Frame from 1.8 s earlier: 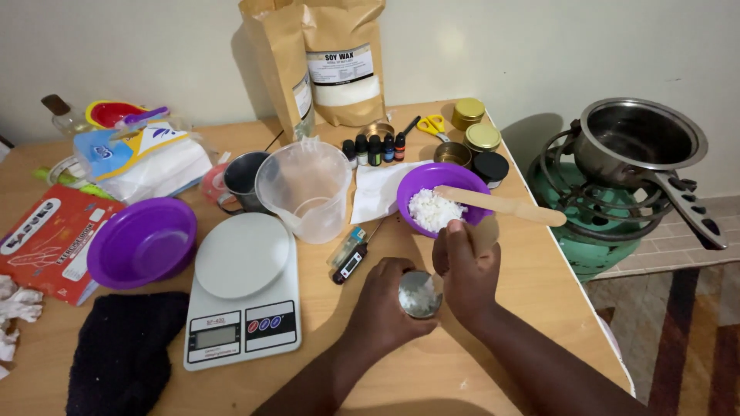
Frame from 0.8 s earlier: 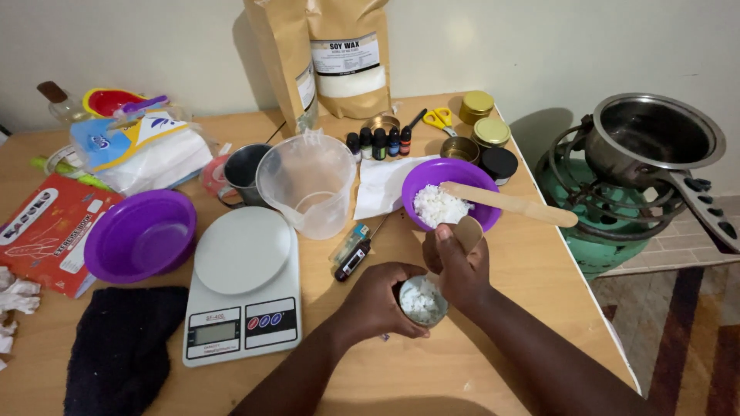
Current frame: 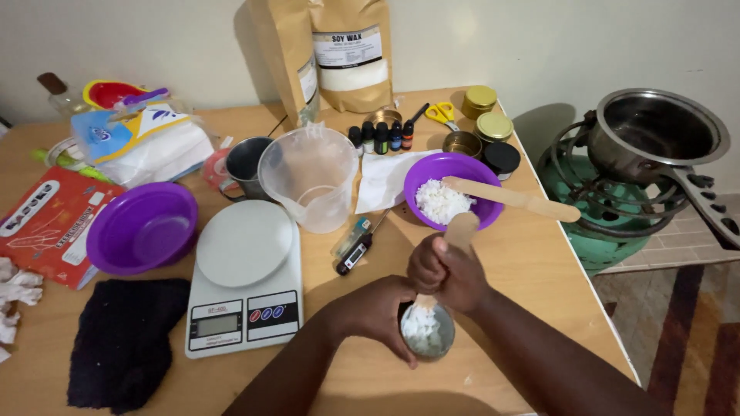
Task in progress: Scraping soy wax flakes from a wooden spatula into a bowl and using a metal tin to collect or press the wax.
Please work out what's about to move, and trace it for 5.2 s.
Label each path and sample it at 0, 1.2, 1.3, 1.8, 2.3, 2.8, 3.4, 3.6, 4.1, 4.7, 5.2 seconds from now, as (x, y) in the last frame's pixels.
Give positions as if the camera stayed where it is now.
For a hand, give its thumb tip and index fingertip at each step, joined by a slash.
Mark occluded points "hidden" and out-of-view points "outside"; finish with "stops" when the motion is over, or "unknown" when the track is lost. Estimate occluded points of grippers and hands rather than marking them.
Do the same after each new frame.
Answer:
small round metal wax tin: (427, 330) (423, 288) (424, 288) (425, 300) (431, 319) (429, 297) (420, 281) (425, 289) (425, 321) (422, 320) (421, 293)
flat wooden spatula: (446, 254) (468, 242) (467, 240) (451, 246) (450, 249) (474, 253) (471, 243) (466, 240) (447, 264) (448, 272) (470, 249)
left hand: (418, 367)/(431, 313) (441, 314)/(425, 288) (439, 317)/(426, 292) (432, 336)/(435, 291) (428, 355)/(421, 313) (438, 331)/(429, 268) (438, 310)/(426, 279) (439, 321)/(427, 290) (423, 357)/(432, 313) (411, 350)/(435, 301) (431, 333)/(423, 263)
right hand: (437, 242)/(443, 274) (456, 218)/(468, 259) (455, 218)/(462, 257) (435, 226)/(445, 257) (444, 228)/(442, 264) (464, 219)/(465, 258) (458, 219)/(459, 255) (458, 211)/(469, 246) (424, 252)/(446, 279) (432, 265)/(452, 279) (459, 214)/(467, 256)

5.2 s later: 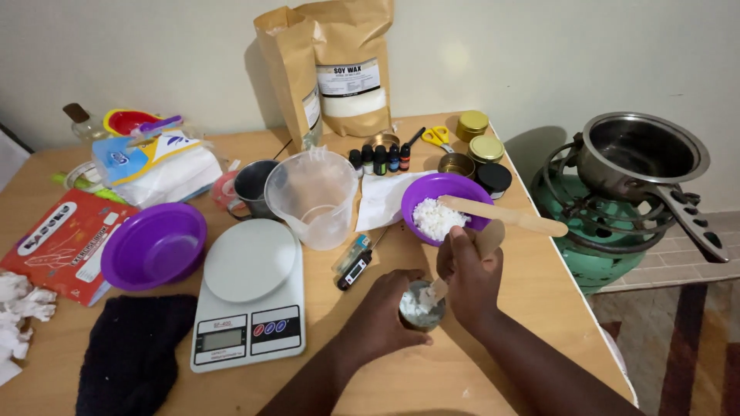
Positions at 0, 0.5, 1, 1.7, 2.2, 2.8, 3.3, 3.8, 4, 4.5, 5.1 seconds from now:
small round metal wax tin: (421, 306) (416, 300) (422, 315) (422, 365) (426, 322) (422, 299) (427, 305) (430, 326) (431, 347) (425, 306) (423, 296)
flat wooden spatula: (465, 261) (455, 258) (450, 265) (433, 288) (451, 277) (465, 260) (459, 254) (445, 272) (439, 286) (456, 269) (465, 253)
left hand: (431, 345)/(422, 277) (432, 331)/(423, 287) (427, 350)/(426, 307) (406, 399)/(448, 350) (420, 343)/(444, 285) (436, 325)/(419, 279) (438, 337)/(434, 293) (432, 358)/(434, 318) (422, 380)/(434, 337) (442, 368)/(430, 275) (442, 319)/(433, 290)
right hand: (454, 228)/(462, 268) (440, 240)/(454, 273) (429, 246)/(446, 271) (416, 281)/(434, 302) (426, 272)/(444, 292) (452, 229)/(459, 269) (442, 229)/(447, 267) (424, 261)/(444, 284) (419, 282)/(437, 300) (437, 250)/(452, 277) (452, 230)/(458, 268)

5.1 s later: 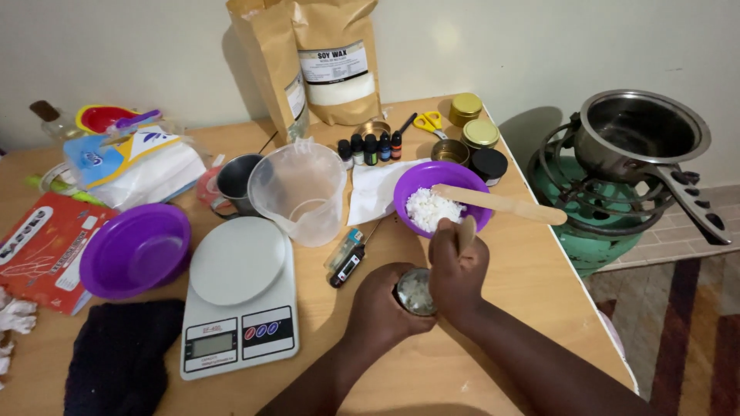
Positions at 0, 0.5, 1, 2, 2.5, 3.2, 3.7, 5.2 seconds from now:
small round metal wax tin: (416, 292) (427, 324) (410, 219) (431, 187) (433, 186) (434, 188) (440, 190) (423, 170)
flat wooden spatula: (458, 247) (440, 250) (483, 212) (476, 229) (505, 190) (503, 190) (523, 185) (544, 195)
left hand: (436, 315)/(426, 286) (432, 362)/(420, 319) (416, 239)/(413, 186) (419, 196)/(442, 169) (417, 190)/(447, 163) (422, 187)/(445, 173) (421, 193)/(449, 161) (411, 181)/(423, 143)
right hand: (444, 223)/(451, 264) (431, 229)/(438, 264) (465, 189)/(443, 195) (444, 208)/(442, 211) (498, 168)/(471, 184) (473, 173)/(456, 191) (511, 160)/(481, 179) (533, 166)/(511, 183)

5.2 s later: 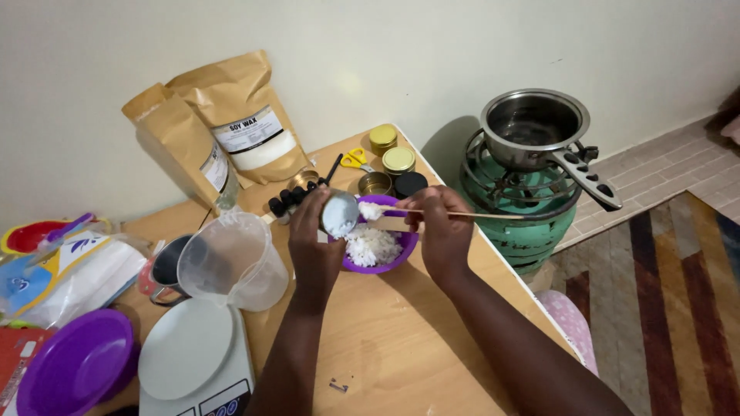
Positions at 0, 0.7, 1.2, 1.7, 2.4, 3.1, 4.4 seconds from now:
small round metal wax tin: (339, 215) (359, 217) (357, 215) (343, 215) (349, 214) (321, 208) (367, 326)
flat wooden spatula: (442, 214) (412, 222) (416, 222) (403, 235) (424, 206) (419, 213) (379, 237)
left hand: (334, 227)/(329, 193) (353, 227)/(367, 203) (349, 224)/(358, 202) (328, 219)/(338, 191) (339, 231)/(337, 190) (338, 223)/(299, 188) (361, 220)/(372, 228)
right hand: (425, 191)/(411, 210) (384, 216)/(381, 233) (392, 208)/(383, 226) (381, 218)/(375, 234) (404, 186)/(391, 215) (387, 202)/(384, 227) (346, 253)/(352, 223)

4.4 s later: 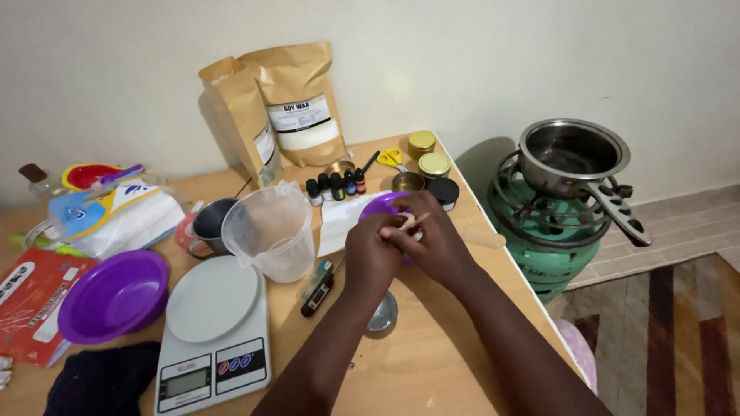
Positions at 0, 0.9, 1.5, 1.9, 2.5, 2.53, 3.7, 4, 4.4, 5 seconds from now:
flat wooden spatula: (409, 224) (327, 242) (329, 243) (332, 243) (345, 244) stops
flat wooden spatula: (468, 235) (432, 212) (429, 206) (401, 232) (406, 227) (408, 225) (406, 232) (415, 234) (422, 222) (413, 237)
left hand: (396, 205)/(402, 217) (327, 226)/(339, 232) (322, 231)/(346, 228) (329, 230)/(348, 228) (341, 236)/(359, 233) (340, 236)/(359, 232) (341, 235)/(359, 229) stops
right hand: (378, 232)/(388, 207) (443, 221)/(449, 197) (437, 195)/(423, 195) (404, 223)/(392, 221) (399, 220)/(394, 217) (400, 218)/(396, 215) (398, 222)/(395, 223) (410, 221)/(400, 221) (413, 212)/(408, 209) (405, 224)/(399, 221)

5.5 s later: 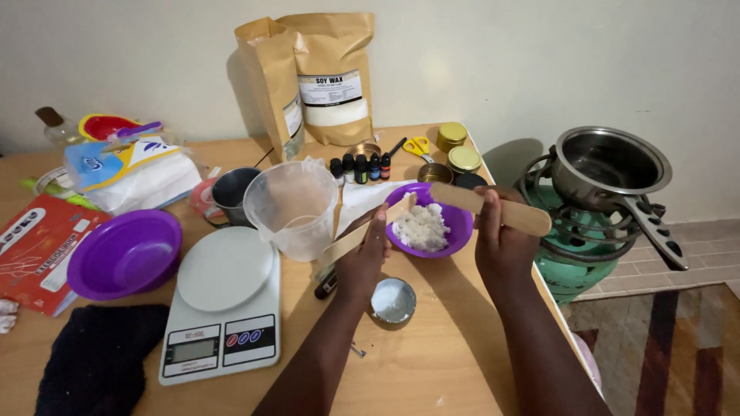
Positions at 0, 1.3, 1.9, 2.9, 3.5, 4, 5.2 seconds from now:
flat wooden spatula: (489, 208) (450, 259) (474, 214) (483, 218) (500, 220) (441, 264) (455, 246)
left hand: (378, 216)/(386, 207) (348, 220)/(375, 212) (351, 219)/(383, 211) (345, 227)/(370, 215) (336, 225)/(362, 212) (342, 228)/(371, 220) (350, 215)/(376, 207)
right hand: (491, 195)/(477, 193) (434, 251)/(428, 229) (478, 211)/(475, 208) (485, 214)/(482, 211) (499, 212)/(496, 208) (431, 261)/(419, 239) (445, 245)/(441, 223)

